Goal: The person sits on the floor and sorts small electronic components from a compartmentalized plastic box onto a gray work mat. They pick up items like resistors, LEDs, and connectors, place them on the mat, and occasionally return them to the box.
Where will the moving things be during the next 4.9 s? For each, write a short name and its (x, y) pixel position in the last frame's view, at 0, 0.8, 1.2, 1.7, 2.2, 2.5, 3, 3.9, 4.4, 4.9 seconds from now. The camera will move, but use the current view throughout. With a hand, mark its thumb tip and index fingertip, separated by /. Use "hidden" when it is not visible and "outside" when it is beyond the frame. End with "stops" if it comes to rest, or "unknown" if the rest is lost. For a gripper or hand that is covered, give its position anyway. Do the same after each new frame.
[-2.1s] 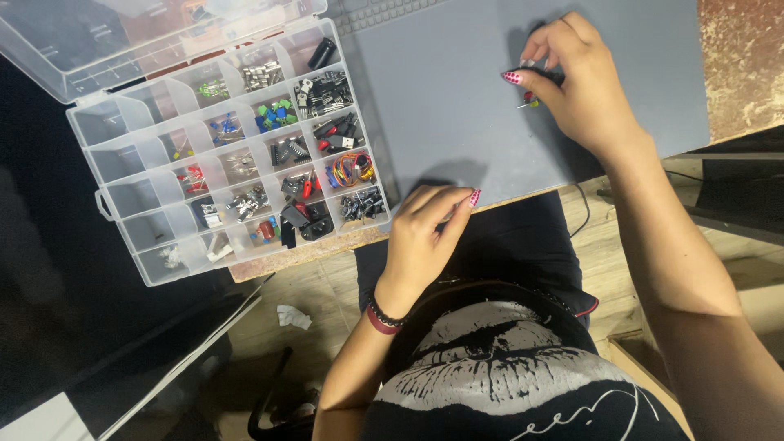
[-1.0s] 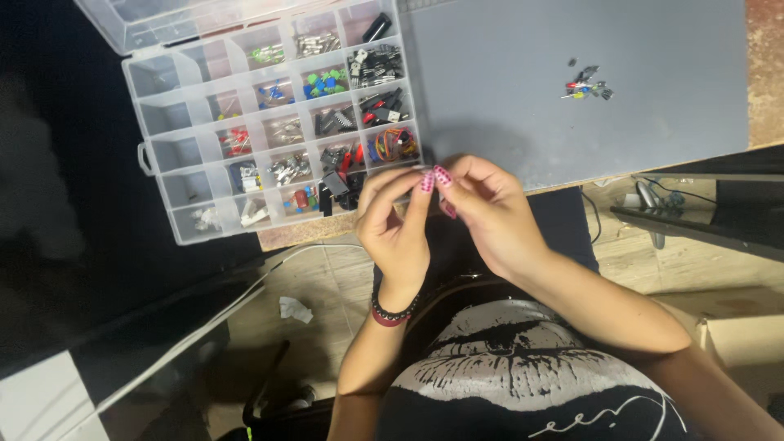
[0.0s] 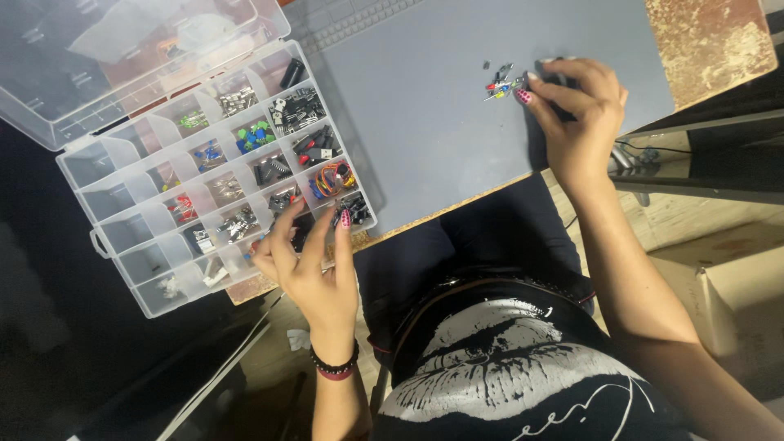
square black chip: (526, 91) (526, 91) (526, 91) (526, 91) (526, 92) (526, 92) (527, 92) (428, 179) hidden hidden
left hand: (340, 220)/(335, 208) (403, 214)/(393, 185) (396, 236)/(386, 222) (354, 249)/(362, 241) (276, 214)/(274, 206) (278, 206)/(275, 197) (348, 201)/(343, 185) (433, 199)/(429, 188) (302, 204)/(295, 204) (299, 195)/(286, 197)
right hand: (526, 92)/(529, 84) (492, 143)/(476, 172) (412, 204)/(411, 238) (426, 199)/(431, 229) (536, 97)/(544, 98) (533, 99)/(547, 84) (530, 95)/(542, 86) (430, 184)/(425, 198) (446, 173)/(445, 184) (495, 124)/(507, 110)

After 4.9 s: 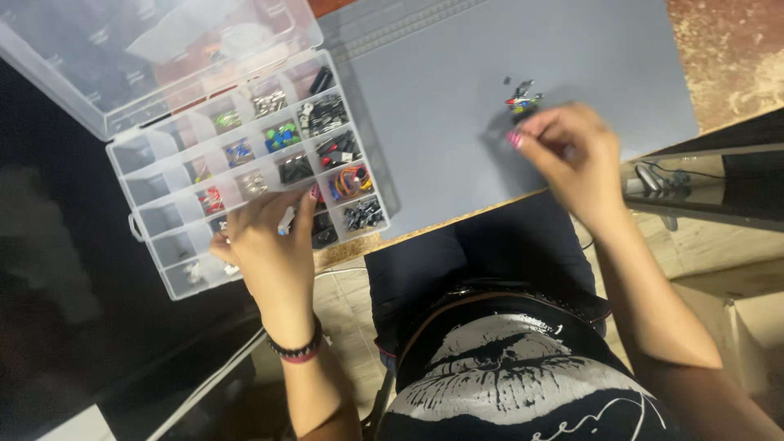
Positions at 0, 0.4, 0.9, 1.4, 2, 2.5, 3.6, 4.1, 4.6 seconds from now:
yellow LED: (517, 110) (517, 110) (521, 104) (438, 138) (413, 164) (399, 198) hidden (178, 165) (185, 169)
left hand: (316, 194)/(304, 195) (453, 224)/(448, 214) (488, 199)/(493, 185) (435, 160)/(431, 136) (401, 176)/(399, 163) (403, 216)/(373, 185) (234, 219)/(227, 215) (173, 171)/(176, 163) (239, 167)/(232, 162)
right hand: (509, 138)/(522, 125) (528, 122)/(536, 104) (529, 105)/(536, 94) (444, 138)/(433, 147) (421, 170)/(413, 184) (405, 202)/(399, 194) (464, 165)/(460, 171) (519, 164)/(516, 169) (542, 125)/(557, 109)

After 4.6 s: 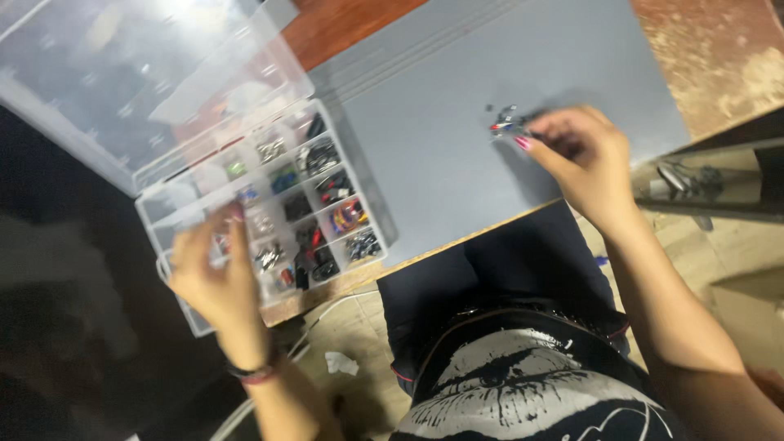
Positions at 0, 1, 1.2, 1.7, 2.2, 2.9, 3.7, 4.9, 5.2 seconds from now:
green LED: (514, 125) (514, 115) (453, 145) (430, 163) (405, 186) (387, 202) (221, 168) hidden hidden
tiny black component: hidden hidden (436, 197) (436, 197) (436, 197) (436, 197) (436, 197) (443, 213) (431, 244)
left hand: (240, 214)/(234, 211) (377, 229)/(379, 214) (396, 200)/(395, 187) (395, 200)/(389, 180) (391, 208)/(388, 199) (372, 225)/(368, 216) (220, 171)/(218, 171) (400, 254)/(388, 228) (437, 259)/(431, 238)
right hand: (521, 144)/(532, 128) (520, 114)/(525, 116) (457, 144)/(461, 130) (430, 160)/(429, 174) (416, 194)/(417, 204) (392, 211)/(385, 232) (473, 178)/(479, 190) (454, 210)/(462, 190) (456, 232)/(452, 206)

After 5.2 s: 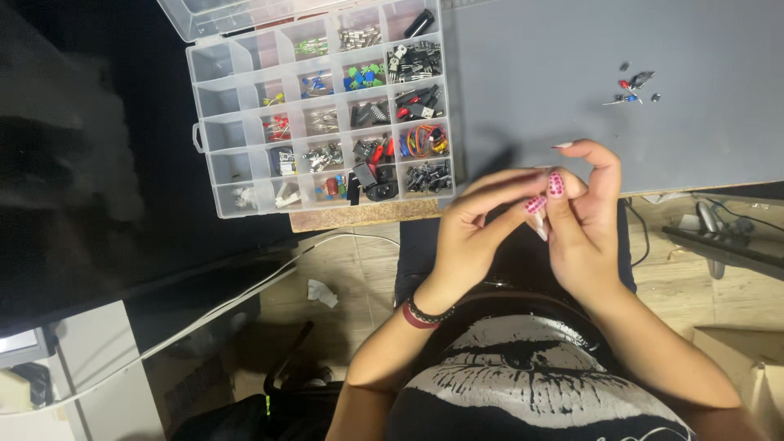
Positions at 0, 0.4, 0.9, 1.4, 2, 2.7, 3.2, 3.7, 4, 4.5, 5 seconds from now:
tiny black component: (548, 186) (533, 184) (457, 171) (376, 134) hidden hidden hidden hidden hidden hidden hidden
small black chip: (655, 97) (655, 97) (655, 97) (655, 97) (655, 98) (654, 100) (517, 158) (410, 137) hidden hidden hidden
left hand: (537, 207)/(542, 182) (528, 201)/(532, 180) (459, 175)/(459, 168) (373, 140)/(373, 134) (409, 144)/(408, 144) (458, 166)/(466, 149) (510, 175)/(512, 153) (408, 143)/(394, 144) (384, 148)/(372, 129) (409, 158)/(400, 144) (453, 145)/(452, 130)
right hand: (559, 186)/(566, 157) (549, 191)/(567, 157) (529, 190)/(536, 159) (635, 134)/(623, 151) (651, 103)/(674, 83) (651, 107)/(649, 114) (519, 163)/(506, 171) (572, 149)/(566, 153) (657, 100)/(676, 128) (630, 108)/(633, 97) (648, 86)/(644, 90)

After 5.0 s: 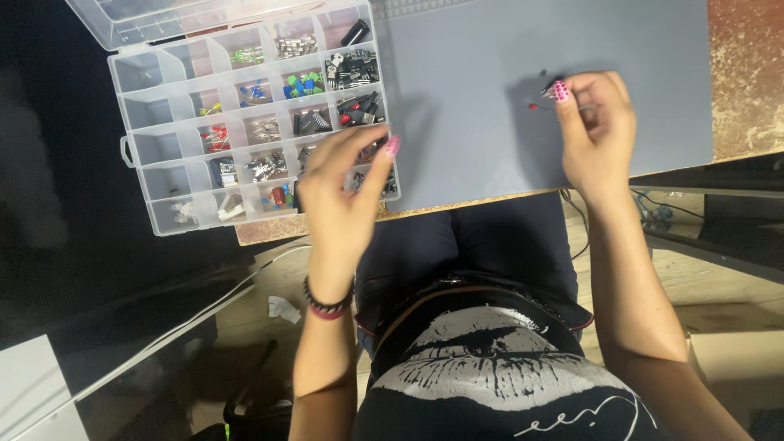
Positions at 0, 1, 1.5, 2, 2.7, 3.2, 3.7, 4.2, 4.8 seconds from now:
rectangular black chip: (555, 83) (461, 146) (300, 150) hidden hidden hidden hidden hidden hidden
red LED: (533, 107) (533, 107) (533, 107) (533, 107) (559, 72) (482, 124) (466, 140) (419, 165) (213, 125)
left hand: (389, 147)/(387, 132) (454, 166)/(448, 153) (295, 163)/(293, 151) (318, 149)/(309, 144) (400, 139)/(399, 123) (474, 143)/(479, 137) (455, 152)/(459, 143) (419, 177)/(418, 179) (209, 133)/(210, 128)
right hand: (563, 90)/(560, 93) (469, 146)/(447, 169) (560, 113)/(552, 150) (560, 119)/(576, 103) (559, 73)/(578, 70) (489, 125)/(495, 104) (471, 132)/(482, 115) (423, 159)/(462, 149) (564, 116)/(584, 124)

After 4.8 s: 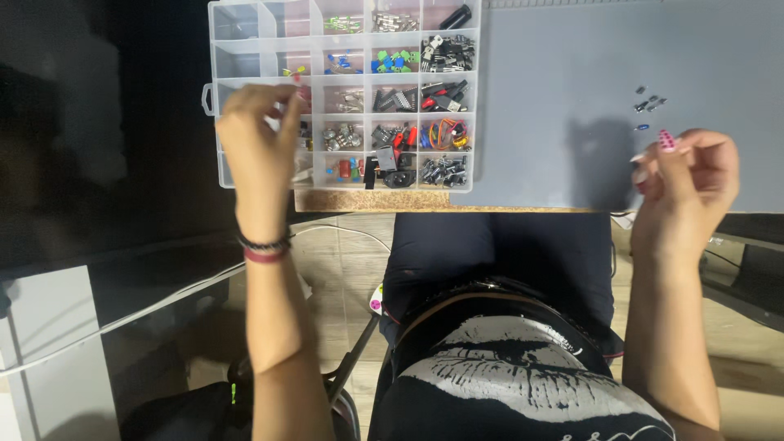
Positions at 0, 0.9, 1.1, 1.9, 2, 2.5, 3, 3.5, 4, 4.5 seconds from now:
blue LED: (642, 127) (641, 135) (641, 137) (574, 156) (570, 154) (571, 153) (542, 158) (352, 60) (336, 56) hidden
left hand: (297, 97)/(299, 92) (304, 92)/(297, 95) (349, 105)/(341, 102) (563, 167)/(566, 156) (557, 164)/(566, 163) (567, 167)/(563, 167) (528, 164)/(537, 170) (362, 58)/(359, 56) (332, 62)/(331, 58) (340, 62)/(335, 58)
right hand: (660, 140)/(680, 150) (642, 142)/(659, 132) (646, 139)/(657, 134) (602, 156)/(580, 168) (600, 154)/(575, 167) (590, 153)/(571, 174) (570, 155)/(540, 176) (575, 160)/(573, 172) (602, 166)/(609, 170) (651, 140)/(668, 140)

